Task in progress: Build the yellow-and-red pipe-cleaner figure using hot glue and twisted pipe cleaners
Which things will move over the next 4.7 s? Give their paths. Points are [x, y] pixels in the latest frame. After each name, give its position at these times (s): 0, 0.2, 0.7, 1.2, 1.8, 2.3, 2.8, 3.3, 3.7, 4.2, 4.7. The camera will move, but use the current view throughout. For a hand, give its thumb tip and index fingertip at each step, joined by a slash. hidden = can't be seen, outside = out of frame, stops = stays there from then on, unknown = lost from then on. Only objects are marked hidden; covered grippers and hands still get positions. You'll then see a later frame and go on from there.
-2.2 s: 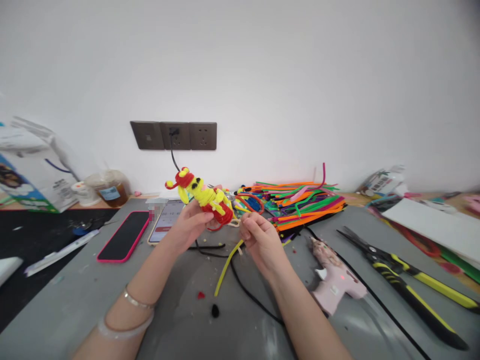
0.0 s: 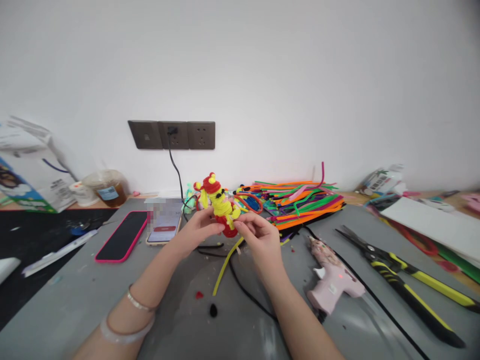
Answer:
yellow-and-red pipe-cleaner figure: [221, 205] [218, 203] [203, 194] [209, 194] [212, 197] [214, 200] [219, 203] [221, 211] [221, 215] [216, 221] [216, 221]
left hand: [227, 226]/[232, 214] [224, 221]/[228, 211] [208, 204]/[212, 198] [207, 205]/[215, 198] [207, 209]/[217, 205] [214, 213]/[223, 203] [219, 215]/[219, 212] [221, 223]/[222, 226] [219, 232]/[219, 233] [211, 216]/[202, 226] [225, 221]/[229, 221]
right hand: [233, 222]/[236, 223] [242, 215]/[243, 224] [262, 208]/[260, 222] [254, 208]/[255, 233] [237, 216]/[237, 221] [225, 224]/[233, 219] [223, 227]/[234, 221] [223, 228]/[233, 226] [224, 235]/[230, 233] [225, 232]/[234, 236] [234, 220]/[231, 220]

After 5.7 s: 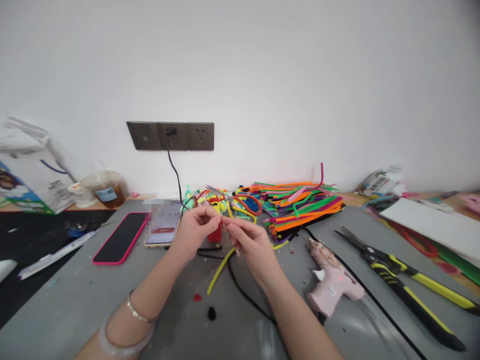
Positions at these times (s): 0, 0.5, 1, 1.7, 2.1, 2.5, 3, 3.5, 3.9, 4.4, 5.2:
small yellow pipe-cleaner piece: hidden hidden hidden hidden hidden hidden hidden [260, 243] [258, 248] [244, 242] [245, 241]
left hand: [225, 218]/[216, 226] [219, 207]/[211, 217] [191, 188]/[186, 205] [228, 225]/[231, 226] [226, 225]/[228, 229] [224, 218]/[220, 224] [217, 214]/[216, 225] [223, 226]/[224, 221] [227, 227]/[229, 228] [240, 242]/[242, 239] [241, 241]/[241, 243]
right hand: [227, 225]/[222, 220] [248, 213]/[240, 216] [237, 219]/[242, 227] [234, 221]/[229, 227] [232, 220]/[227, 227] [251, 211]/[244, 218] [271, 241]/[268, 245] [270, 245]/[265, 247] [264, 251]/[259, 247] [250, 244]/[245, 233] [246, 241]/[248, 242]

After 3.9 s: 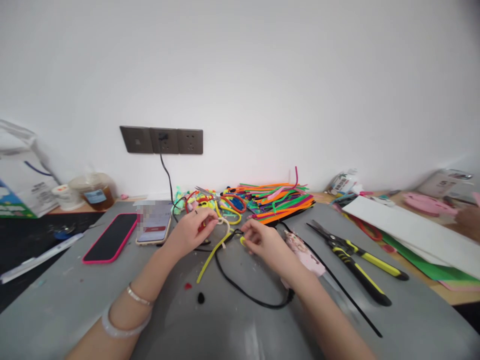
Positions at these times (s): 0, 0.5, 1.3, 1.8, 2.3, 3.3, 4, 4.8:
small yellow pipe-cleaner piece: [242, 240] [230, 234] [230, 233] [229, 235] [231, 235] [226, 241] [228, 241] [230, 235]
left hand: [215, 221]/[217, 223] [226, 235]/[228, 231] [227, 232]/[227, 234] [228, 235]/[227, 239] [229, 231]/[227, 236] [230, 237]/[221, 244] [222, 229]/[213, 237] [206, 211]/[201, 217]
right hand: [247, 242]/[242, 239] [235, 235]/[231, 226] [231, 232]/[233, 234] [233, 233]/[231, 238] [236, 234]/[236, 239] [228, 239]/[229, 243] [230, 240]/[226, 240] [234, 233]/[234, 237]

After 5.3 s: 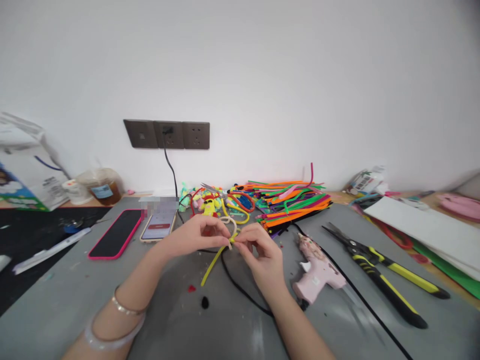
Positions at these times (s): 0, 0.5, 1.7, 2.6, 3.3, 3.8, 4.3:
small yellow pipe-cleaner piece: [232, 241] [231, 241] [232, 240] [251, 242] [247, 243] [246, 235] [243, 234]
left hand: [230, 243]/[228, 244] [232, 241]/[227, 246] [234, 241]/[226, 247] [243, 250]/[247, 234] [243, 244]/[243, 250] [241, 241]/[244, 243] [250, 241]/[242, 251]
right hand: [236, 240]/[236, 246] [235, 240]/[233, 246] [249, 232]/[245, 232] [264, 242]/[258, 233] [370, 255]/[381, 249] unknown

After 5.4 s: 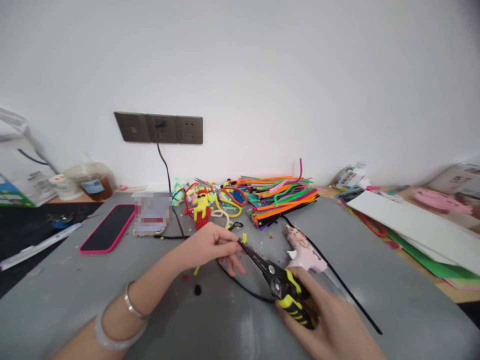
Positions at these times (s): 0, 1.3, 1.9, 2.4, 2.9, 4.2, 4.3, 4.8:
black-and-yellow cutting pliers: [285, 287] hidden [347, 247] stops
small yellow pipe-cleaner piece: [244, 239] [222, 252] [222, 252] [222, 252] hidden [227, 222] stops
left hand: [245, 248]/[227, 258] [229, 223]/[232, 226] [239, 233]/[229, 231] [222, 211]/[219, 216] [219, 209]/[217, 217] [225, 224]/[227, 222] stops

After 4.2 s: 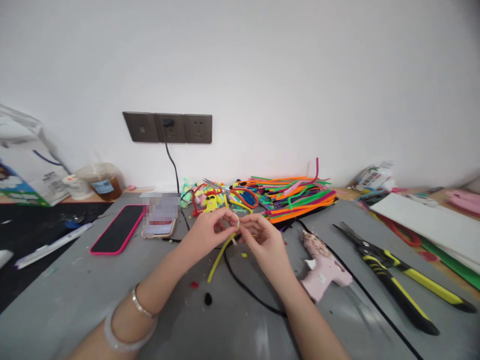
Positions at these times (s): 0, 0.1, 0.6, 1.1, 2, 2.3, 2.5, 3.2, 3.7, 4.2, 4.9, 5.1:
small yellow pipe-cleaner piece: [239, 227] [239, 227] [239, 226] [239, 225] [236, 222] [240, 225] [242, 228] [247, 229] [248, 230] hidden hidden hidden
left hand: [237, 229]/[238, 227] [237, 227]/[237, 228] [236, 226]/[236, 230] [235, 226]/[236, 229] [229, 219]/[230, 224] [235, 221]/[234, 227] [239, 225]/[238, 230] [247, 229]/[247, 232] [248, 229]/[248, 234] [250, 233]/[253, 233] [204, 200]/[204, 198] [204, 205]/[205, 204]
right hand: [240, 227]/[241, 224] [240, 226]/[241, 224] [243, 226]/[242, 228] [242, 227]/[243, 229] [239, 233]/[235, 225] [245, 226]/[241, 224] [244, 228]/[244, 226] [248, 230]/[250, 229] [248, 232]/[251, 232] [253, 230]/[256, 231] [254, 220]/[254, 221] [252, 225]/[257, 227]

